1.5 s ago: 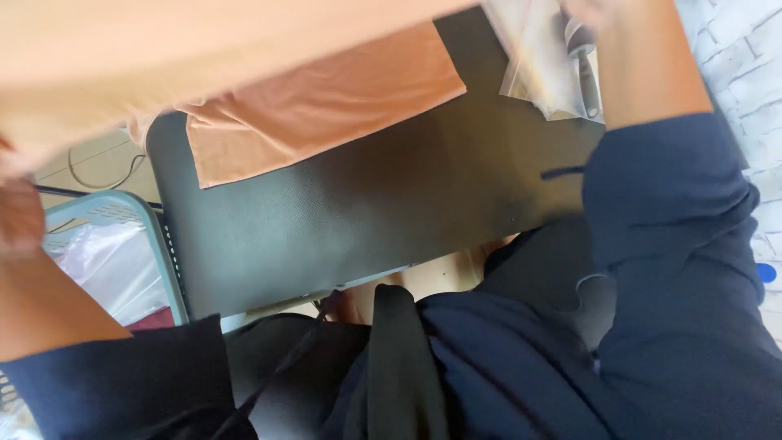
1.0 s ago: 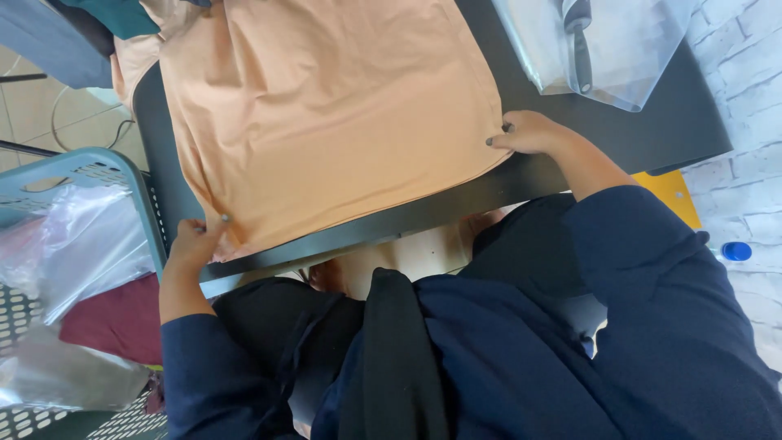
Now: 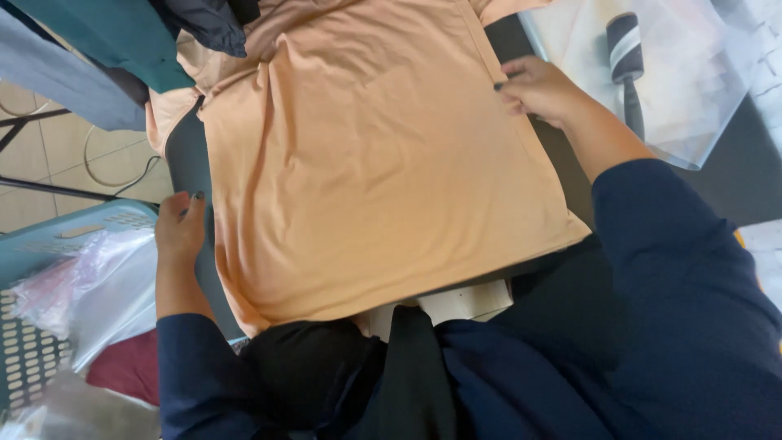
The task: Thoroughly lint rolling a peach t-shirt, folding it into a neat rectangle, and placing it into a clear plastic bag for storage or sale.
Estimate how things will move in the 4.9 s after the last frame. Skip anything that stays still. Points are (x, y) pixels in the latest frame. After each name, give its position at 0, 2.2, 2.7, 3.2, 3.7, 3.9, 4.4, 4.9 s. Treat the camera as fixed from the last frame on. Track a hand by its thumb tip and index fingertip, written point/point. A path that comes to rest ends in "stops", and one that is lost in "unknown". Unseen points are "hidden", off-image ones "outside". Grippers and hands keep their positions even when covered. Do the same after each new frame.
peach t-shirt: (367, 141) hidden hidden (361, 133) (361, 152) (357, 146) (359, 125) (366, 117)

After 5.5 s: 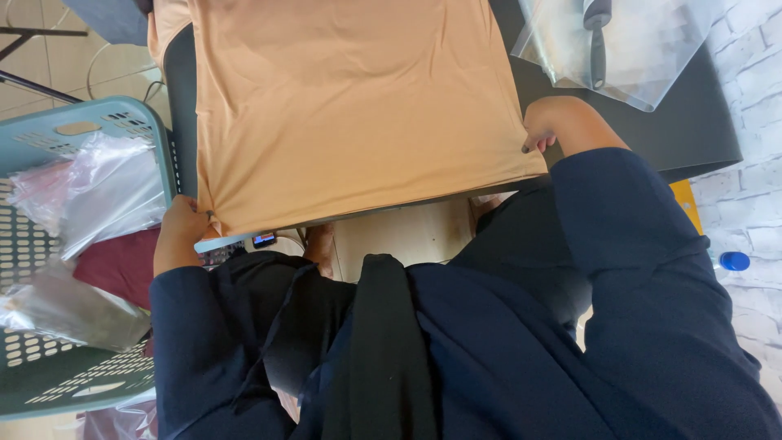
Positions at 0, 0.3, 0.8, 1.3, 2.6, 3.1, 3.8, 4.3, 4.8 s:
lint roller with gray handle: (598, 28) (598, 28) (600, 25) (306, 57) (247, 23) outside (275, 66) (251, 34) (243, 5)
left hand: (205, 213)/(194, 207) (209, 214)/(200, 210) (199, 176)/(190, 175) (176, 76)/(184, 71) (168, 84)/(178, 84) stops
right hand: (526, 151)/(535, 145) (536, 99)/(548, 103) (589, 55)/(609, 34) (346, 55)/(334, 45) (280, 9)/(271, 10) outside (285, 27)/(277, 38) (281, 11)/(271, 16) (279, 2)/outside

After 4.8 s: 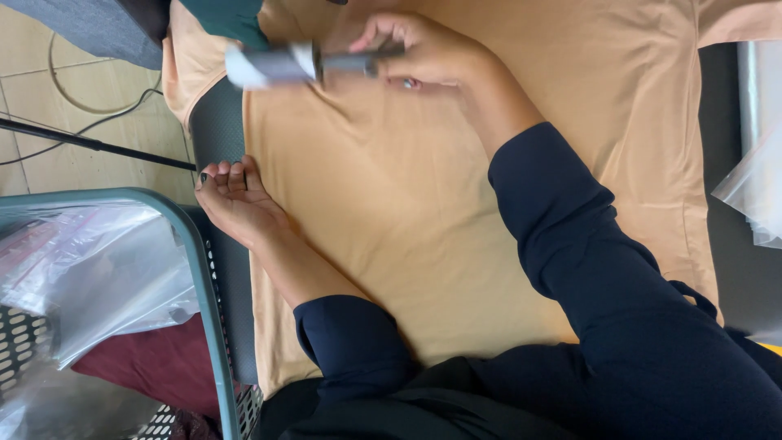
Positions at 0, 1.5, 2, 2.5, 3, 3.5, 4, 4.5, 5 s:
lint roller with gray handle: (318, 64) (388, 47) (393, 89) (399, 120) (415, 156) (457, 154) (482, 111) (476, 35) outside
left hand: (206, 182)/(214, 174) (221, 178)/(217, 176) (232, 173)/(230, 164) (306, 138)/(264, 113) stops
right hand: (375, 68)/(361, 57) (446, 60)/(424, 50) (452, 80)/(426, 80) (451, 97)/(424, 97) (457, 115)/(432, 120) (509, 114)/(479, 115) (544, 91)/(517, 86) (537, 53)/(518, 42) (541, 26)/(529, 9)

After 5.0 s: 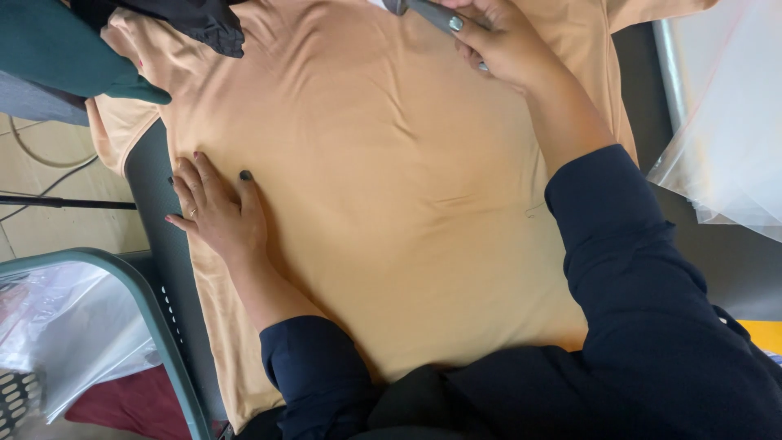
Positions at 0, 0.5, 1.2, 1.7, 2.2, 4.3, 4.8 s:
lint roller with gray handle: (406, 5) (396, 13) (447, 140) (455, 83) (448, 30) (435, 5) outside
left hand: (240, 176)/(195, 154) (282, 168)/(249, 134) (281, 168)/(249, 135) (278, 170)/(246, 136) (279, 167)/(247, 135) (281, 164)/(250, 131) (282, 161)/(251, 129)
right hand: (451, 32)/(436, 17) (444, 41)/(426, 28) (501, 93)/(476, 99) (519, 59)/(509, 72) (511, 48)/(486, 44) (508, 23)/(532, 41) outside

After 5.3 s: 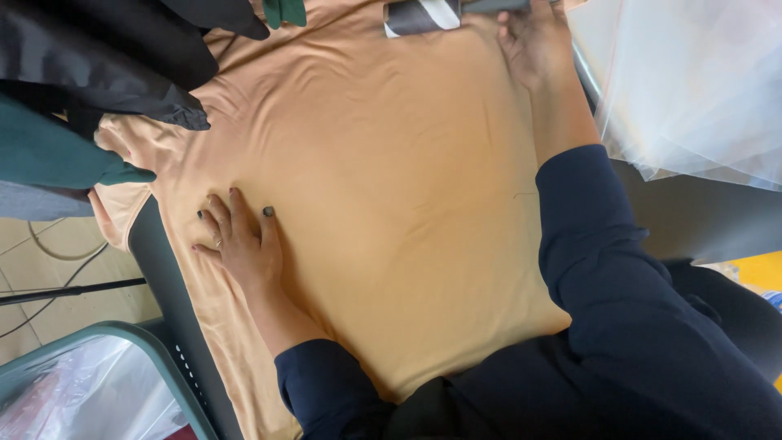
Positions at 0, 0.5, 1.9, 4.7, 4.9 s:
lint roller with gray handle: (459, 11) (453, 16) (477, 108) hidden (534, 36)
right hand: outside outside (498, 16)/(488, 32) unknown

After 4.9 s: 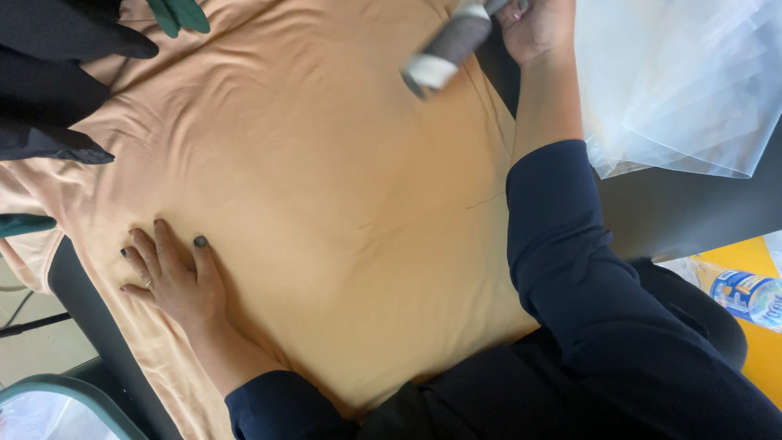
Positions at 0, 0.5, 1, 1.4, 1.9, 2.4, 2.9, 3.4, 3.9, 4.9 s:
lint roller with gray handle: (479, 18) (472, 25) (451, 5) (247, 242) outside outside (241, 413) (228, 389) (229, 338) (293, 290)
left hand: (196, 241)/(157, 221) (198, 240)/(158, 221) (193, 245)/(158, 226) (252, 340)/(229, 305) outside outside outside outside outside outside
right hand: outside outside (452, 12)/outside (286, 250)/(258, 229) (294, 425)/(277, 425) (280, 439)/(263, 434) (265, 408)/(253, 396) (267, 391)/(256, 385) (272, 342)/(256, 331) (334, 299)/(313, 286)

